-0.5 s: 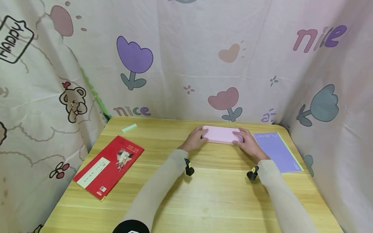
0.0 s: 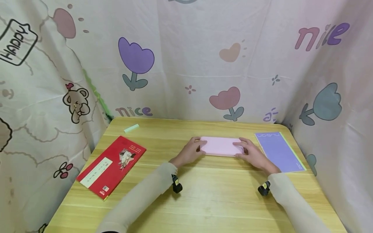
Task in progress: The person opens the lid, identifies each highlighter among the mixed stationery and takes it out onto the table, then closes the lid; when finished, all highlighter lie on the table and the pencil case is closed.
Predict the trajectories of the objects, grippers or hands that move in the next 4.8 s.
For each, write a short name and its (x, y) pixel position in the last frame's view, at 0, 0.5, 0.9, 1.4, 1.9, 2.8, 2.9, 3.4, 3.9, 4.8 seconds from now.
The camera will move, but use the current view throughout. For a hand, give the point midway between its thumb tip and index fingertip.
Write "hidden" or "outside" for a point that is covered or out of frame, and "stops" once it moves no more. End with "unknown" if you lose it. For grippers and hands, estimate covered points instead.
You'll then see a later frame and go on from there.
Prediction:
pink pencil case: (221, 146) (221, 154) (221, 155) (221, 155) (222, 154) (221, 151) stops
left hand: (203, 147) (202, 157) (208, 158) (209, 158) (209, 154) (206, 133) (205, 132) (203, 140) (203, 152) (199, 151)
right hand: (232, 150) (231, 158) (227, 158) (227, 158) (228, 156) (232, 154) (230, 154) (228, 154) stops

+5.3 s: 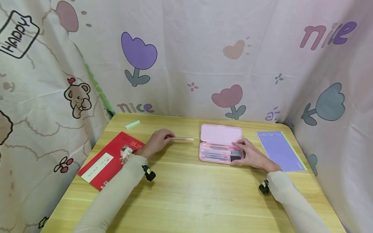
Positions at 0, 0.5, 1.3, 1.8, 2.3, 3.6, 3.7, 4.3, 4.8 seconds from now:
light green highlighter: hidden hidden hidden hidden hidden (205, 143) (198, 142) (178, 146) (176, 146)
left hand: (170, 140) (167, 139) (167, 140) (169, 137) (198, 146) (193, 144) (187, 144) (168, 147) (166, 147)

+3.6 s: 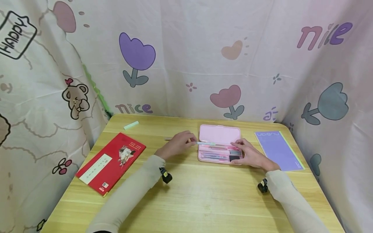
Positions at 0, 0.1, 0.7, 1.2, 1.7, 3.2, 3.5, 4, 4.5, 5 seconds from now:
light green highlighter: (203, 143) (196, 143) (177, 147) stops
purple highlighter: hidden hidden hidden hidden hidden hidden hidden (213, 155) (200, 148) (175, 153)
left hand: (192, 145) (186, 144) (167, 148) (165, 148) (166, 145) (201, 157) (201, 158) (203, 157) (188, 149) (161, 155)

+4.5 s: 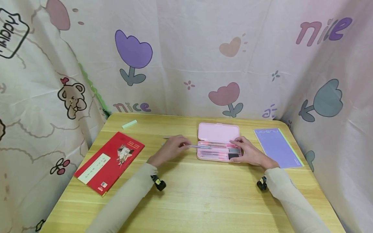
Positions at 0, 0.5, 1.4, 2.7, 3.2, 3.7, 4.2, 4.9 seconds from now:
purple highlighter: (199, 147) (173, 152) (174, 156) hidden (170, 156) stops
peach highlighter: hidden hidden hidden hidden (214, 155) (214, 155) (189, 149) (172, 166)
left hand: (187, 148) (160, 154) (159, 157) (191, 153) (202, 160) (202, 158) (178, 152) (158, 167)

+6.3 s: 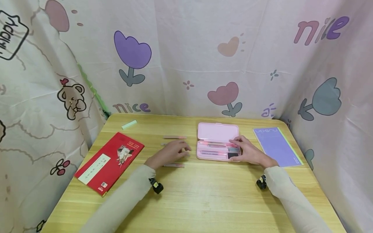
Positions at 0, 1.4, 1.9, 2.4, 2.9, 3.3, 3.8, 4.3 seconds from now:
pink and lilac highlighter: (214, 153) (213, 152) (209, 164) (207, 167) (207, 168) stops
left hand: (187, 154) (200, 153) (195, 165) (192, 170) (193, 171) (195, 168) (202, 147) (200, 146)

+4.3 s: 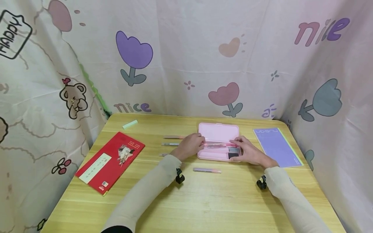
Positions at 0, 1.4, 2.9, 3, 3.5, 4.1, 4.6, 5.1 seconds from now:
coral pink highlighter: (216, 143) (206, 181) stops
left hand: (201, 146) (193, 183) (195, 165) (195, 159) (201, 146) (200, 147) (200, 147) (197, 131)
right hand: (227, 151) (227, 151) (227, 151) (227, 151) (227, 151) (229, 143) (239, 132) (239, 134)

